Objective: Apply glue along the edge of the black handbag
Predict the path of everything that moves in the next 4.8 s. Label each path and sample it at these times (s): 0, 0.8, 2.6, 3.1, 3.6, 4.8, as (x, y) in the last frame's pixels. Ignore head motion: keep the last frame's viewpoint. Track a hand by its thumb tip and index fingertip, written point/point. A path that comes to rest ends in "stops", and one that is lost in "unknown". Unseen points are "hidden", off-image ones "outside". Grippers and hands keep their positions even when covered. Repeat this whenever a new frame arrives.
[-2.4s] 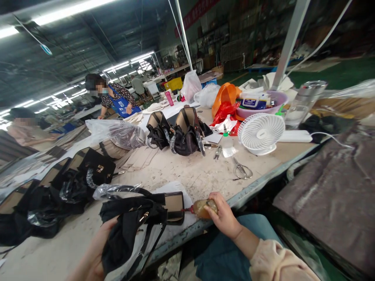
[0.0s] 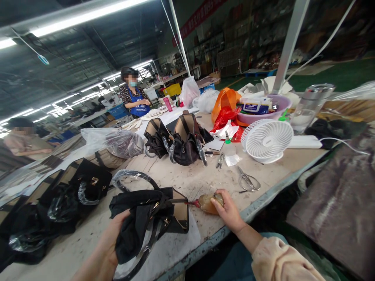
black handbag with tan sides: (148, 217) (152, 215) (157, 204) (156, 205) (152, 211) (142, 232)
amber glue bottle with red nozzle: (208, 204) (208, 204) (207, 199) (207, 204) (227, 199) (231, 189)
left hand: (137, 214)/(144, 209) (145, 206)/(147, 203) (150, 193)/(154, 190) (150, 193)/(154, 190) (148, 197)/(152, 196) (139, 214)/(145, 211)
right hand: (214, 199)/(215, 196) (213, 198)/(214, 195) (211, 196)/(212, 192) (211, 197)/(213, 194) (230, 194)/(224, 195) (228, 196)/(232, 188)

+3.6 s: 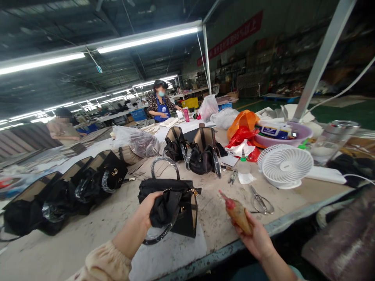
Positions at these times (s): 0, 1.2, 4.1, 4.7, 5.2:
black handbag with tan sides: (170, 208) (161, 224) (139, 232) (156, 224) (162, 226)
amber glue bottle with red nozzle: (238, 215) (243, 206) (242, 210) stops
left hand: (167, 194)/(171, 194) (160, 207)/(165, 205) (145, 230)/(147, 205) (153, 221)/(163, 208) (161, 219)/(166, 213)
right hand: (242, 210)/(235, 210) (239, 212)/(243, 206) (150, 234)/(146, 229) (151, 240)/(155, 214) (151, 256)/(152, 213)

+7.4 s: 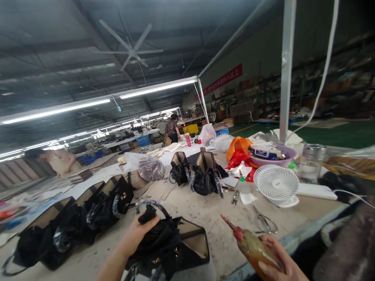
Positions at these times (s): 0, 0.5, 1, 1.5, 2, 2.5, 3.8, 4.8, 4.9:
black handbag with tan sides: hidden (146, 278) outside outside stops
amber glue bottle with red nozzle: (255, 250) (235, 259) (220, 268) (215, 268) (211, 262) (210, 262) (215, 264) stops
right hand: (261, 256)/(259, 238) (255, 275)/(237, 255) outside/(221, 272) (238, 276)/(216, 272) (232, 268)/(211, 264) (232, 267)/(211, 263) (239, 274)/(214, 263) stops

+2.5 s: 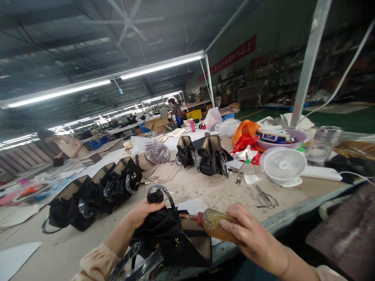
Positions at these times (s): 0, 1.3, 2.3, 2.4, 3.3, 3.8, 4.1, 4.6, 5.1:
black handbag with tan sides: (171, 238) (171, 238) (172, 237) (172, 237) (173, 238) (174, 237) (175, 237) (177, 235) (178, 232)
amber glue bottle with red nozzle: (219, 224) (222, 227) (221, 227) (220, 226) (226, 229) (227, 228) (231, 231) (230, 227) (234, 231)
left hand: (165, 204)/(164, 201) (165, 204)/(163, 203) (167, 204)/(166, 202) (168, 204)/(167, 201) (169, 204)/(169, 201) (172, 203)/(171, 200) (173, 203)/(173, 200) (175, 203)/(175, 199) (179, 200)/(179, 197)
right hand: (239, 227)/(221, 224) (243, 234)/(222, 224) (243, 234)/(223, 224) (243, 235)/(222, 224) (245, 235)/(225, 226) (247, 237)/(225, 225) (253, 241)/(228, 227) (248, 234)/(228, 223) (254, 241)/(231, 227)

